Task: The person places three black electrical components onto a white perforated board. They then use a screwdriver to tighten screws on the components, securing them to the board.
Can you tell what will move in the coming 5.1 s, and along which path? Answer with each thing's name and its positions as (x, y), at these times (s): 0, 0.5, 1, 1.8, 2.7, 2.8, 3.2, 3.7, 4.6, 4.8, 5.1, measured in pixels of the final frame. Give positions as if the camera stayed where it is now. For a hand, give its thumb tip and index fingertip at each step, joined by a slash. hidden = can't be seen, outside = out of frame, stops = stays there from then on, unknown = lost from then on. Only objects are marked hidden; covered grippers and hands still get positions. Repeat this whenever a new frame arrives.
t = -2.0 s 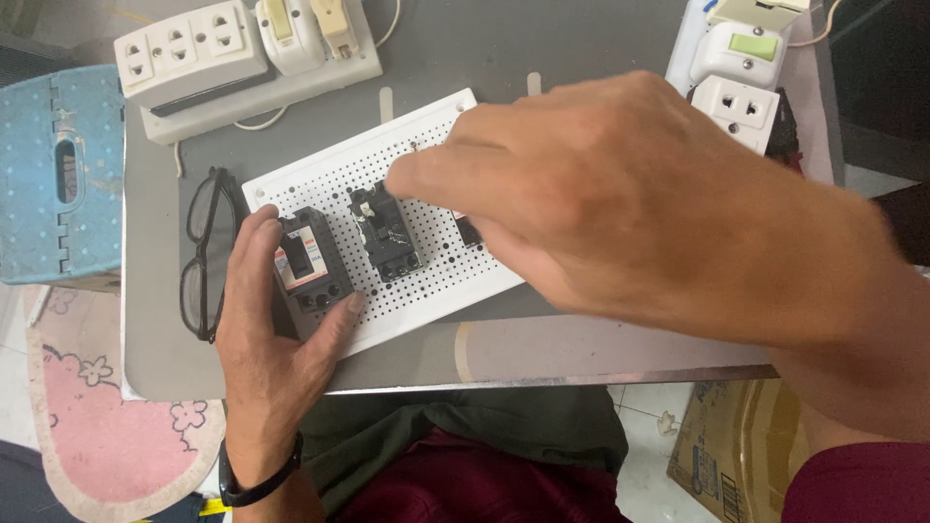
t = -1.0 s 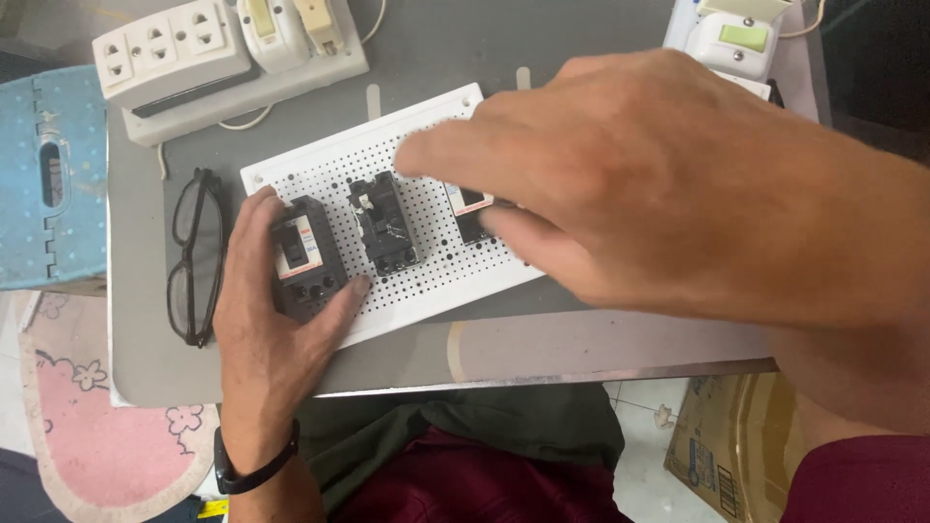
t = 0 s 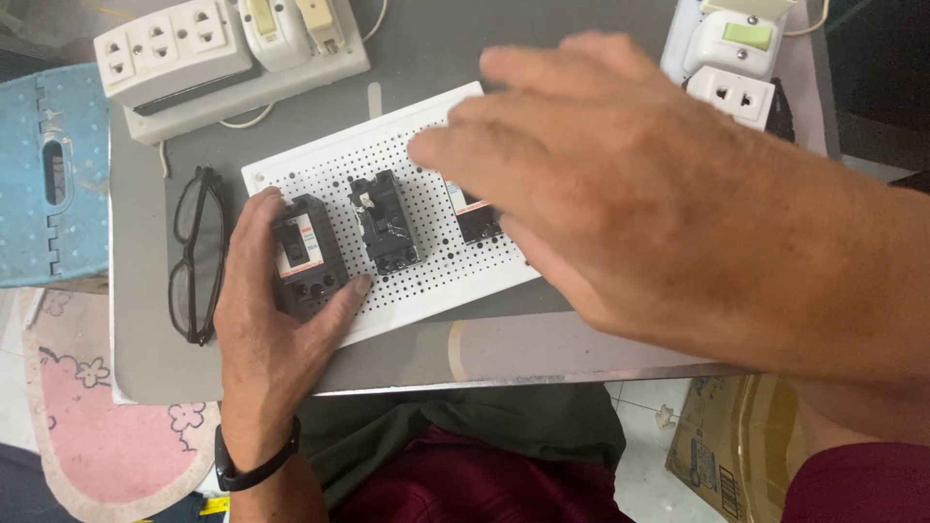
right hand: (519, 212)/(421, 153) (500, 225)/(508, 190) (495, 206)/(425, 189) (483, 192)/(528, 201) (526, 228)/(414, 249) (528, 224)/(423, 249) (493, 189)/(542, 231) (504, 198)/(424, 185) (469, 206)/(490, 205) (494, 193)/(485, 219) (518, 198)/(449, 220)

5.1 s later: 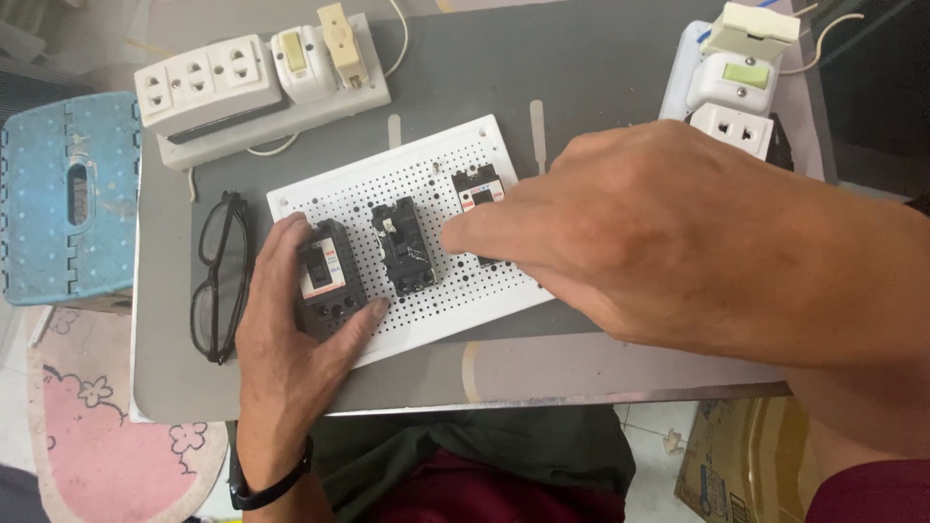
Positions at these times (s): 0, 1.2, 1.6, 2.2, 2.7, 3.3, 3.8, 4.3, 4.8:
right hand: (533, 228)/(468, 248) (461, 267)/(501, 265) (479, 237)/(464, 259) (495, 227)/(528, 257) (498, 258)/(530, 229) (509, 221)/(489, 230) (538, 236)/(515, 249) (479, 234)/(556, 241) (471, 222)/(435, 238)

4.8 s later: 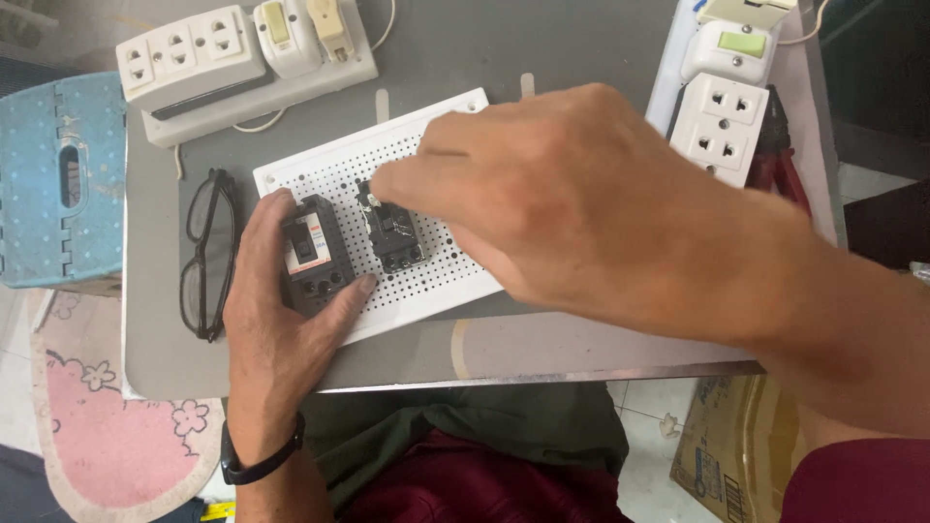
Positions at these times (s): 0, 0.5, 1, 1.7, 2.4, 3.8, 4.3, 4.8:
right hand: (451, 188)/(414, 205) (466, 234)/(420, 200) (484, 164)/(429, 139) (468, 175)/(494, 181) (489, 200)/(457, 165) (517, 207)/(423, 174) (475, 210)/(552, 195) (510, 190)/(441, 221)

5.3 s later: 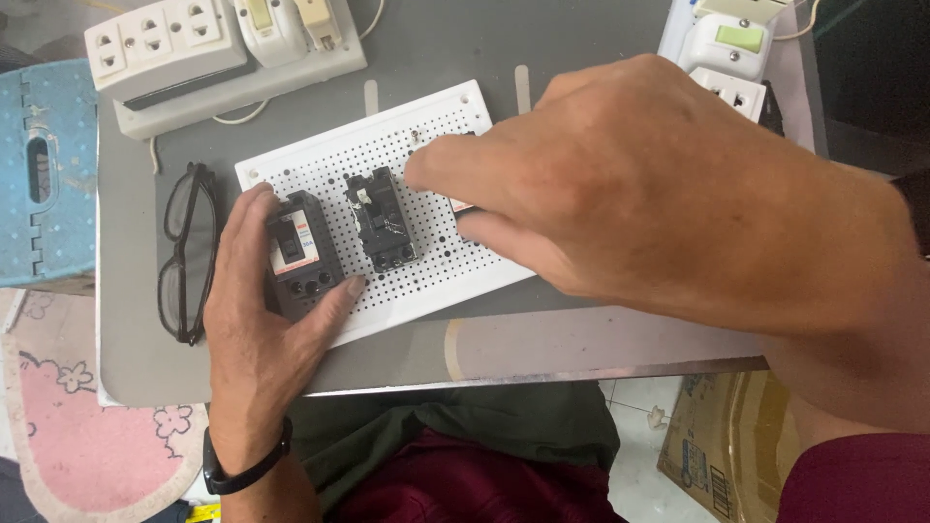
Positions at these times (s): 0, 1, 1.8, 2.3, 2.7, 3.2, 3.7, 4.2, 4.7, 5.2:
blue and black screwdriver: hidden hidden hidden (503, 194) hidden hidden hidden hidden hidden (517, 281)
right hand: (478, 209)/(492, 199) (537, 204)/(415, 227) (513, 196)/(442, 162) (485, 205)/(442, 164) (501, 222)/(392, 164) (473, 212)/(464, 204) (458, 237)/(518, 198) (548, 199)/(463, 229) (448, 239)/(482, 199) (500, 262)/(492, 263)

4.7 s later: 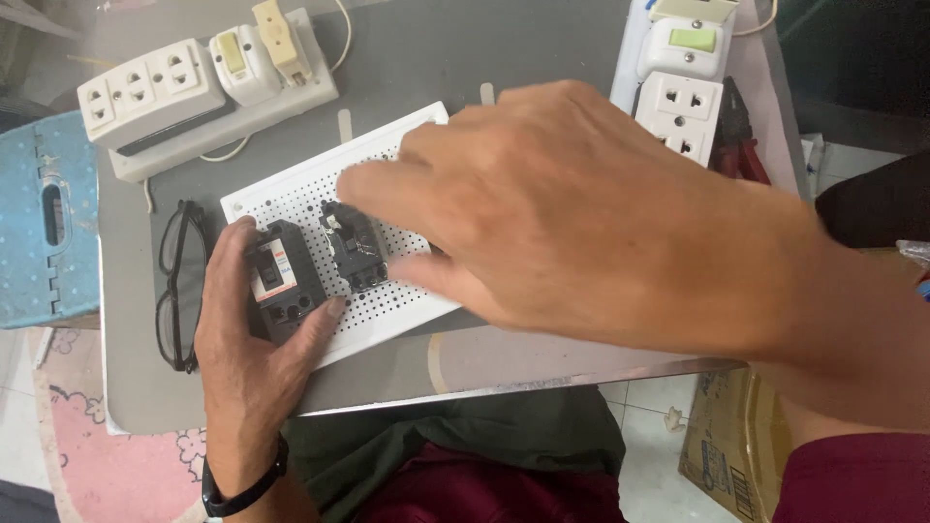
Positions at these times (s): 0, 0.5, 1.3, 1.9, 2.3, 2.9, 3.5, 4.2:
blue and black screwdriver: hidden (471, 294) (460, 211) (375, 189) (417, 204) (437, 175) (409, 167) (421, 184)
left hand: (335, 300)/(246, 226) (334, 300)/(246, 226) (333, 300)/(246, 227) (346, 247)/(221, 157) (464, 173)/(472, 123) (466, 174)/(454, 123) (425, 165)/(438, 96) (429, 164)/(446, 100)
right hand: (396, 259)/(420, 219) (454, 276)/(444, 278) (457, 226)/(405, 198) (361, 233)/(441, 196) (504, 238)/(488, 226) (514, 175)/(524, 176) stops

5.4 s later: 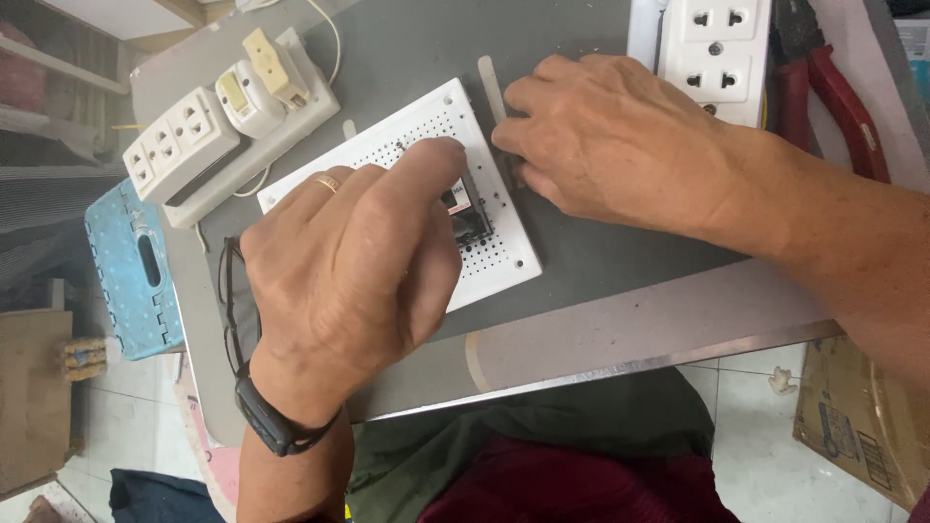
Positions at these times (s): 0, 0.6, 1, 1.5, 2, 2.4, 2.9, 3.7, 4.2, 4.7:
blue and black screwdriver: hidden hidden hidden hidden (426, 166) hidden hidden (339, 233) (362, 252) (338, 224)
left hand: (382, 194)/(444, 160) (384, 182)/(422, 154) (439, 195)/(418, 159) (442, 187)/(396, 129) (455, 179)/(461, 127) (428, 243)/(441, 196) (446, 235)/(415, 138) (383, 224)/(326, 154) (404, 244)/(383, 188) (398, 186)/(339, 157)
right hand: (524, 159)/(535, 148) (521, 157)/(531, 148) (625, 285)/(560, 244) unknown

